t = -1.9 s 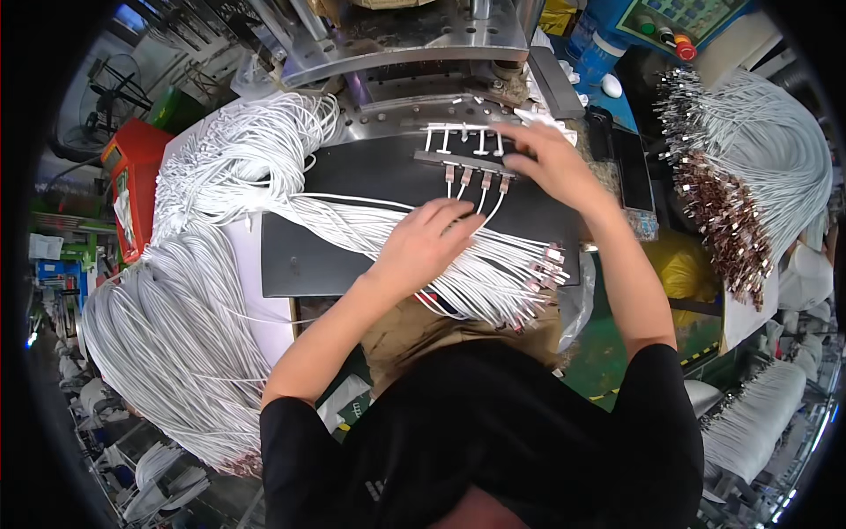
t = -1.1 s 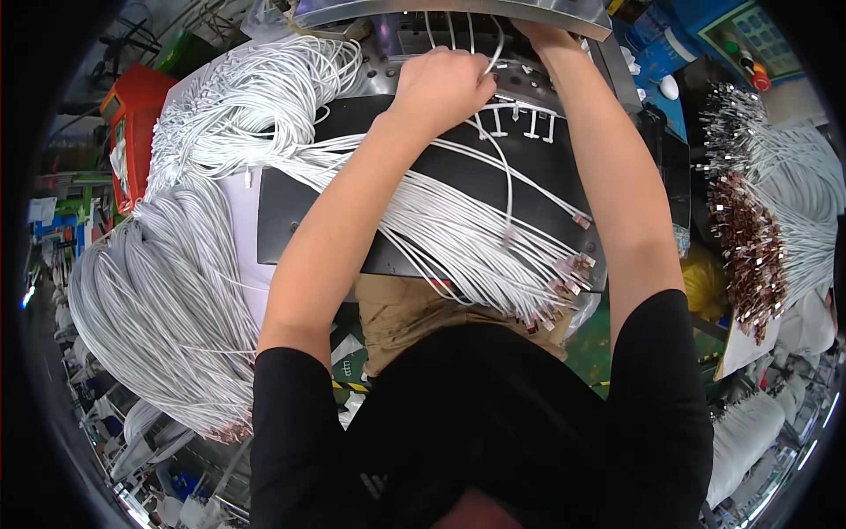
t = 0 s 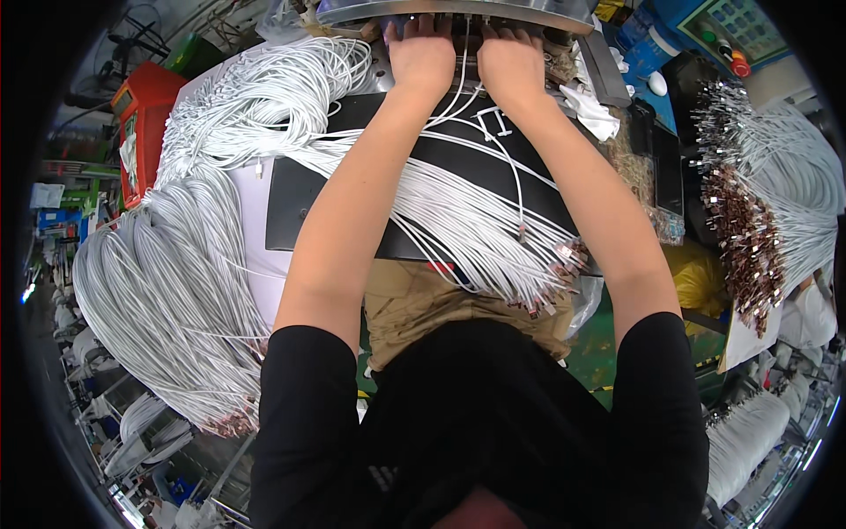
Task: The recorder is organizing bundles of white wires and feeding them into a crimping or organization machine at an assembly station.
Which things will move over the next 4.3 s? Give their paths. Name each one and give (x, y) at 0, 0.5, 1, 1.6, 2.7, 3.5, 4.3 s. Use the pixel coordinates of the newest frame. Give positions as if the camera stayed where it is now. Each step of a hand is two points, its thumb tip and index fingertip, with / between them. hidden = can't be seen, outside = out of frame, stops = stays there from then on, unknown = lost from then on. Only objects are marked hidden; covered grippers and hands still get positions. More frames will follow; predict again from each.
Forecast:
bunch of four white cables: (464, 56) (455, 72) stops
bunch of four white cables: hidden hidden hidden hidden (521, 170) (480, 247) (480, 155)
left hand: (448, 35)/(441, 7) (406, 278)/(418, 300) (349, 257)/(360, 267) (350, 260)/(362, 269) (461, 159)/(455, 144) (508, 235)/(510, 255) (498, 133)/(502, 142)
right hand: (474, 38)/(487, 26) (688, 221)/(669, 221) (558, 284)/(561, 264) (551, 295)/(551, 272) (597, 303)/(594, 305) (514, 191)/(504, 175) (527, 126)/(517, 116)

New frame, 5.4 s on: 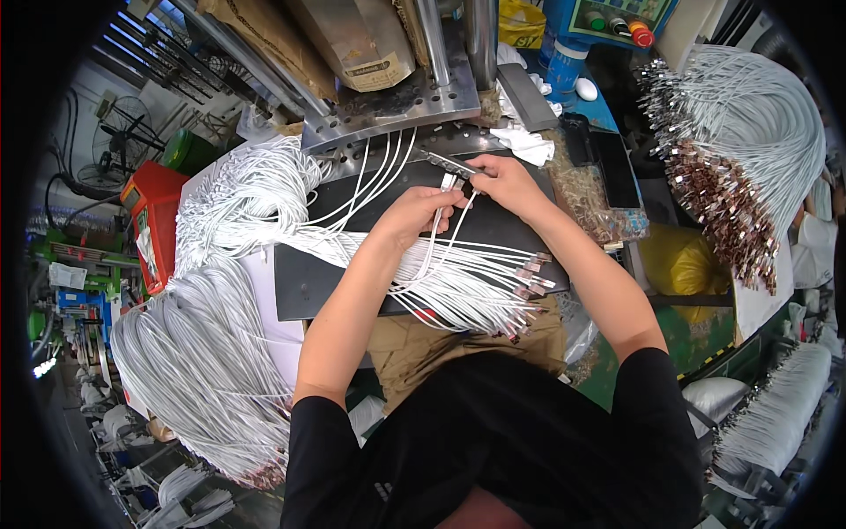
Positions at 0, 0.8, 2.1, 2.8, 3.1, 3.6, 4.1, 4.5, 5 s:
metal fixture bar: (456, 165) (458, 170) (465, 169) (439, 187) (439, 187) (439, 187) (439, 187) (393, 127) hidden
white plastic runner scrap: hidden hidden hidden hidden hidden (402, 111) (439, 155) stops
bunch of four white cables: (386, 159) (386, 159) (386, 159) (381, 148) (387, 135) (228, 156) hidden hidden hidden
bunch of four white cables: (447, 214) (447, 216) (452, 215) (451, 230) (451, 230) (451, 230) (452, 225) (406, 173) (393, 109)
left hand: (459, 193)/(465, 206) (456, 192)/(463, 203) (436, 186)/(440, 199) (383, 139)/(365, 135) (392, 146)/(394, 159) (222, 170)/(245, 168) (456, 258)/(453, 246) (433, 217)/(419, 224) (415, 131)/(410, 139)
right hand: (473, 181)/(465, 173) (476, 185)/(466, 177) (474, 189)/(478, 176) (454, 130)/(455, 120) (428, 67)/(432, 55) (430, 70)/(437, 61) (491, 172)/(489, 155) (450, 122)/(447, 109) (416, 56)/(431, 49)

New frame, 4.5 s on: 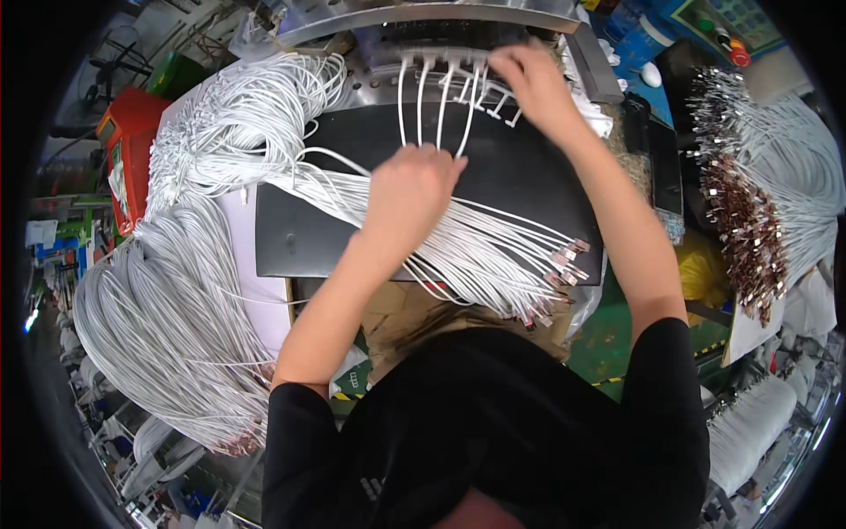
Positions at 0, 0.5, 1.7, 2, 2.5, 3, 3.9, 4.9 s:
white plastic runner scrap: (484, 97) (484, 97) (484, 97) (484, 97) (484, 97) (484, 97) (626, 266) hidden
bunch of four white cables: (436, 112) (432, 35) (438, 86) stops
large bundle of white cables: (456, 243) (456, 243) (456, 243) (456, 243) (456, 243) (456, 243) (427, 226) (430, 229)
left hand: (460, 171)/(441, 176) (453, 65)/(443, 73) (421, 92)/(410, 70) (362, 292)/(375, 299) (347, 283)/(359, 287) (355, 275)/(369, 283) (348, 195)/(345, 169) (387, 154)/(387, 153)
right hand: (498, 64)/(496, 49) outside (519, 74)/(522, 52) (585, 291)/(585, 295) (551, 306)/(556, 283) (544, 293)/(547, 268) (654, 241)/(630, 252) (500, 164)/(482, 131)

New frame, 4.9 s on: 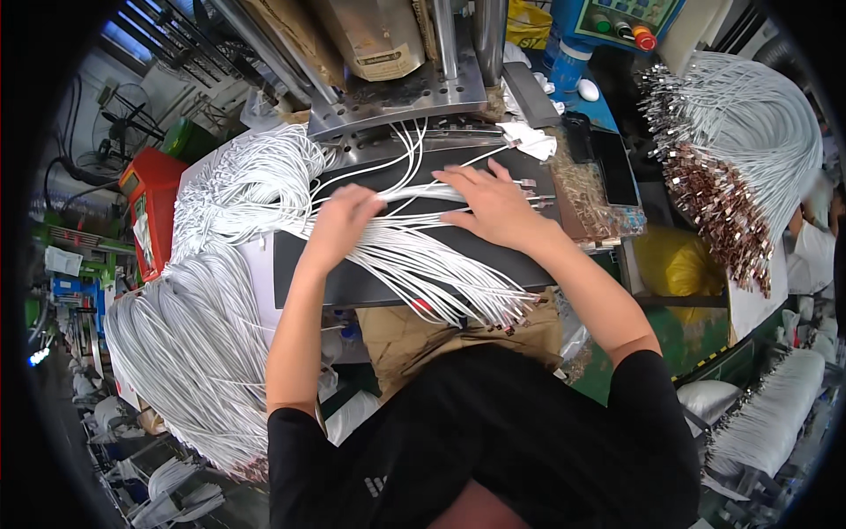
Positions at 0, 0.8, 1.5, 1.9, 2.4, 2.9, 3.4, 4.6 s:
metal fixture bar: (456, 134) (456, 134) (448, 130) (449, 161) (451, 158) (461, 162) (462, 164) (449, 176)
bunch of four white cables: (412, 152) (412, 152) (412, 152) (412, 152) (412, 152) (412, 152) (412, 152) (400, 136)
bunch of four white cables: (426, 192) (437, 195) (436, 193) (431, 197) (446, 201) (447, 199) (449, 205) (456, 220)
left hand: (375, 200)/(375, 200) (434, 187)/(421, 187) (450, 173)/(462, 181) (440, 177)/(447, 178) (460, 185)/(463, 194) (458, 178)/(464, 191) (459, 178)/(460, 192) (409, 135)/(419, 153)
right hand: (461, 195)/(440, 170) (460, 205)/(461, 200) (464, 144)/(458, 129) (465, 175)/(458, 161) (468, 164)/(463, 162) (466, 176)/(464, 165) (466, 185)/(466, 176) (465, 135)/(470, 131)

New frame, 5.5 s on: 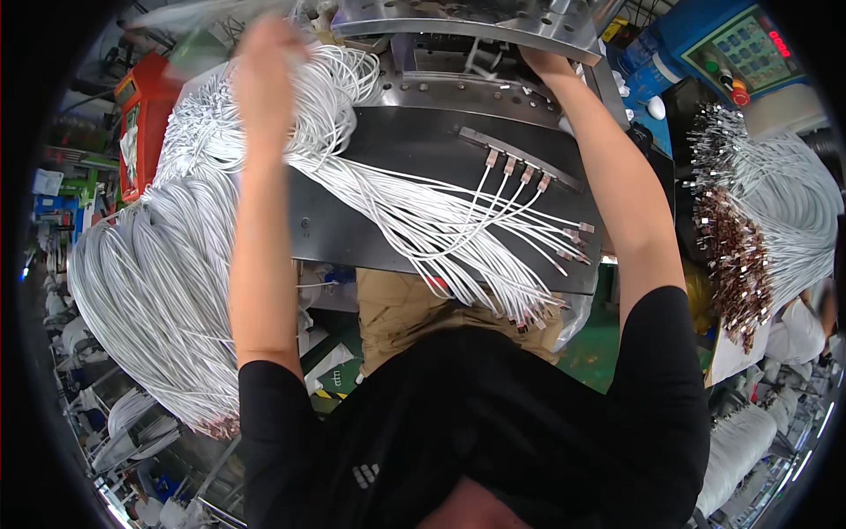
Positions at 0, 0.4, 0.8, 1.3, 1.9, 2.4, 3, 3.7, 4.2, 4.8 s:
metal fixture bar: (516, 153) (516, 153) (480, 104) hidden hidden hidden hidden hidden hidden hidden
white plastic runner scrap: (485, 58) (502, 133) (502, 133) (502, 133) (502, 133) (502, 133) (502, 133) (502, 133) (491, 122) hidden
bunch of four white cables: (501, 198) (502, 193) (473, 148) (483, 47) (467, 92) (474, 104) stops
large bundle of white cables: (443, 225) (443, 225) (443, 225) (443, 225) (443, 225) (443, 225) (443, 225) (443, 225) (443, 225) (420, 217)
left hand: (298, 56)/(307, 62) (480, 224)/(485, 212) (487, 198)/(476, 194) (491, 80)/(478, 81) (453, 59)/(448, 31) (421, 189)/(428, 199) (336, 272)/(344, 275) (342, 273)/(329, 257) (459, 202)/(467, 172) (332, 166)/(329, 149)
right hand: (509, 39)/(515, 26) (546, 136)/(547, 113) (531, 121)/(530, 106) (510, 20)/(510, 14) (470, 57)/(479, 36) (607, 165)/(602, 154) (537, 313)/(539, 294) (528, 294)/(525, 282) (484, 149)/(486, 126) (564, 305)/(567, 300)

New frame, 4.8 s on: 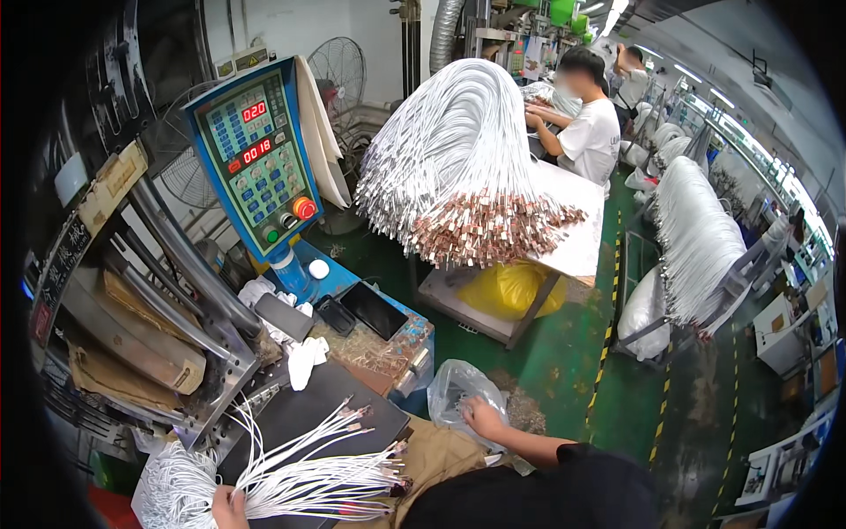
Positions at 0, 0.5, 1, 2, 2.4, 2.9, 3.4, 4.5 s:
metal fixture bar: (262, 389) (262, 389) (262, 389) (262, 389) (262, 389) (260, 401) (285, 399) (293, 404)
bunch of four white cables: hidden (247, 444) (274, 437) (307, 474) (282, 469) (275, 459) (300, 446) (306, 445)
left hand: (247, 503)/(236, 495) (253, 464)/(252, 466) (244, 477)/(247, 486) (303, 478)/(319, 480) (273, 448)/(284, 447) (256, 432)/(264, 426) (291, 426)/(299, 428) (294, 430)/(306, 431)
right hand: (461, 410)/(459, 405) (284, 448)/(258, 428) (308, 421)/(295, 412) (305, 466)/(299, 456) (281, 426)/(286, 418) (280, 401)/(270, 389) (298, 406)/(289, 403) (304, 418)/(301, 406)

